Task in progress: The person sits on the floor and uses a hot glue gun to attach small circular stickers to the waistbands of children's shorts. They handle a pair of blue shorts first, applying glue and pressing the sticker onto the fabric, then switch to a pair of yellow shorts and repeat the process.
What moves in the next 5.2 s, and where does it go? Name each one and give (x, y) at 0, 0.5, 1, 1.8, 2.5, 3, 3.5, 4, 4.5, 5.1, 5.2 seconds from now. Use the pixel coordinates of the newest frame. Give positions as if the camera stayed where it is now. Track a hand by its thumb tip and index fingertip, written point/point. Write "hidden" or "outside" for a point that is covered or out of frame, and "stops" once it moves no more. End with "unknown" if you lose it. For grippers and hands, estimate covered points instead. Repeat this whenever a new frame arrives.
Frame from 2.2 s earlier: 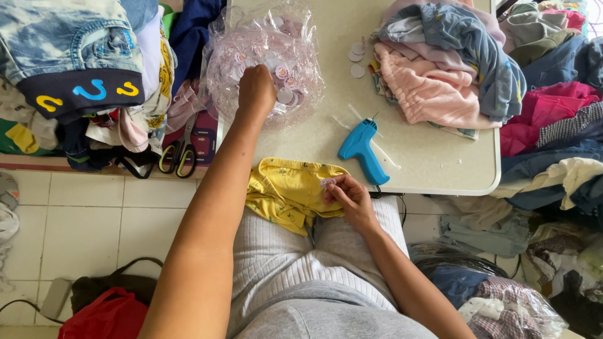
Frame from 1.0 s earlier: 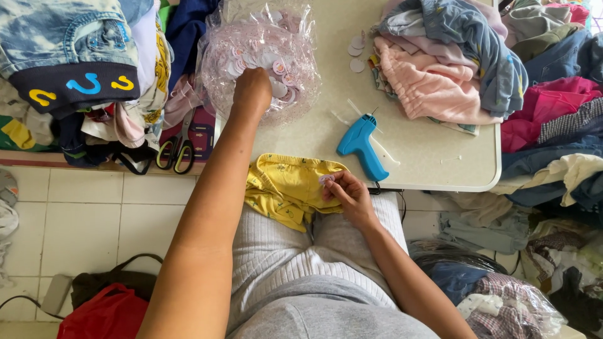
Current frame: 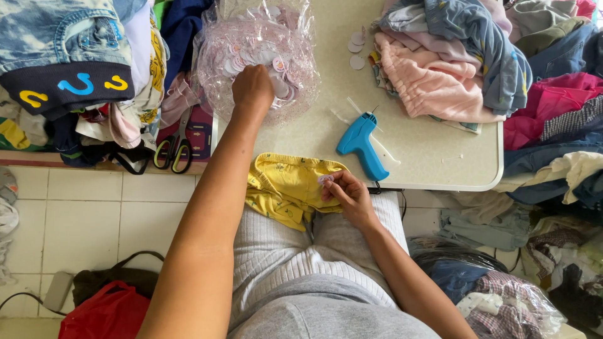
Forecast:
left hand: (264, 80)/(262, 83) (264, 52)/(276, 65) (265, 57)/(266, 61) (282, 62)/(287, 70) (280, 74)/(284, 69) (265, 71)/(270, 73) (261, 57)/(267, 62) (266, 62)/(266, 63) (270, 60)/(279, 56) (277, 54)/(282, 58) (277, 55)/(281, 57)

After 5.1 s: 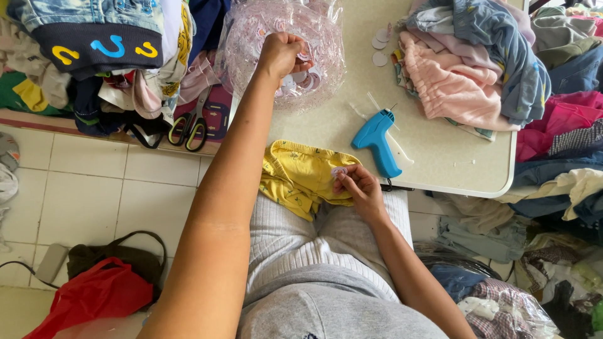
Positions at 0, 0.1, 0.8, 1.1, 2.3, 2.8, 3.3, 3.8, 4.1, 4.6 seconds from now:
small round white sticker tag: (338, 172) (338, 173) (338, 171) (338, 172) (346, 160) (329, 122) (321, 141) (281, 69) hidden hidden
small round white sticker tag: (303, 57) (304, 56) (304, 47) (303, 48) (307, 54) (314, 83) (315, 144) hidden hidden hidden
left hand: (302, 43)/(306, 47) (302, 44)/(305, 47) (299, 39)/(305, 43) (302, 43)/(302, 37) (304, 50)/(305, 46) (306, 77)/(308, 72) (311, 135)/(316, 131) (289, 151)/(296, 146) (283, 146)/(292, 139) (274, 141)/(282, 133)
right hand: (342, 177)/(338, 173) (341, 176)/(338, 172) (342, 176)/(340, 173) (342, 176)/(339, 172) (351, 164)/(346, 164) (331, 124)/(329, 125) (324, 149)/(324, 144) (293, 82)/(285, 74) (282, 84)/(273, 73) (288, 78)/(278, 75)

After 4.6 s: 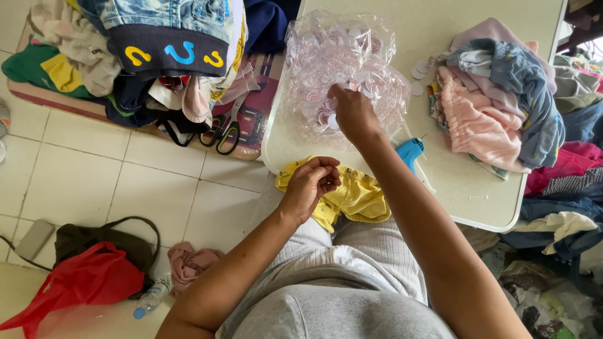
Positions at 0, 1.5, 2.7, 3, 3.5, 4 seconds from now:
right hand: (341, 107)/(332, 101) (341, 109)/(337, 111) (354, 106)/(348, 109) (355, 99)/(350, 103) (353, 104)/(355, 105) (348, 98)/(352, 100)

